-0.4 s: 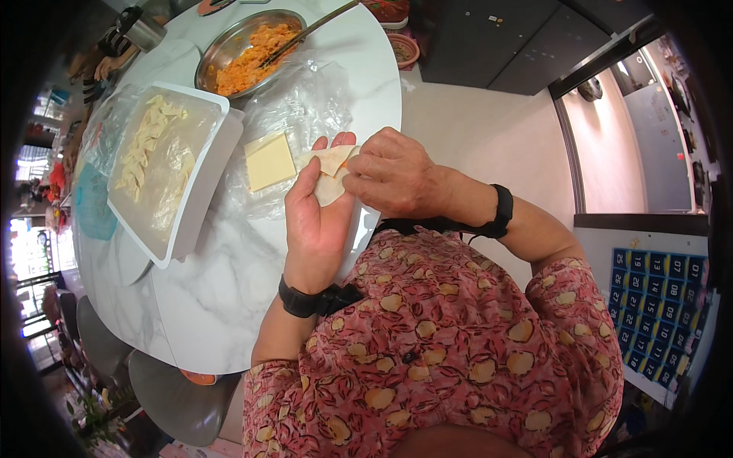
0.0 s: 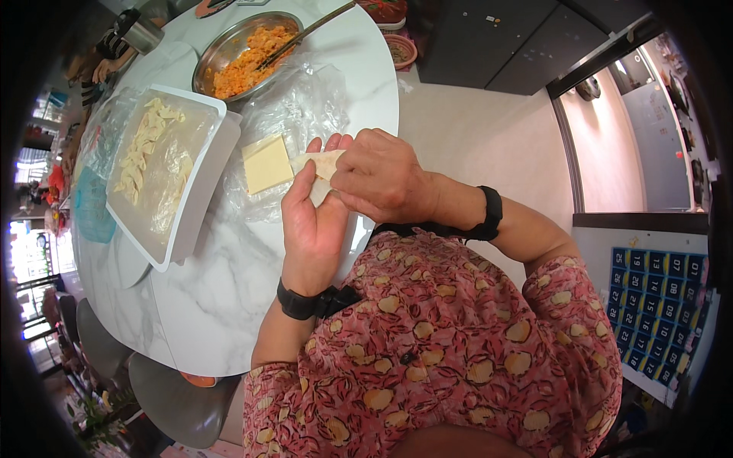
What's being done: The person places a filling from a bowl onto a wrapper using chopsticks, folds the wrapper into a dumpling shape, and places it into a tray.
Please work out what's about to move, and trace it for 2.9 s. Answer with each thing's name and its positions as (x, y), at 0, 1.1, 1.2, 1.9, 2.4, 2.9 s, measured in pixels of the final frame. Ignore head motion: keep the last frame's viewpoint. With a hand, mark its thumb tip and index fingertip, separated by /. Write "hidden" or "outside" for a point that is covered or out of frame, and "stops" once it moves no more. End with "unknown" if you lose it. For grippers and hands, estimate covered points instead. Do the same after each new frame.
pale dumpling wrapper with orange filling: (322, 169) (312, 182) (315, 181) (322, 183) (318, 184) (309, 184)
left hand: (307, 163)/(319, 136) (299, 182)/(303, 152) (303, 183)/(307, 155) (303, 183)/(314, 155) (325, 190)/(325, 158) (316, 180)/(316, 156)
right hand: (346, 189)/(345, 184) (370, 199)/(363, 192) (367, 201)/(358, 191) (374, 183)/(358, 174) (365, 198)/(360, 196) (353, 183)/(355, 179)

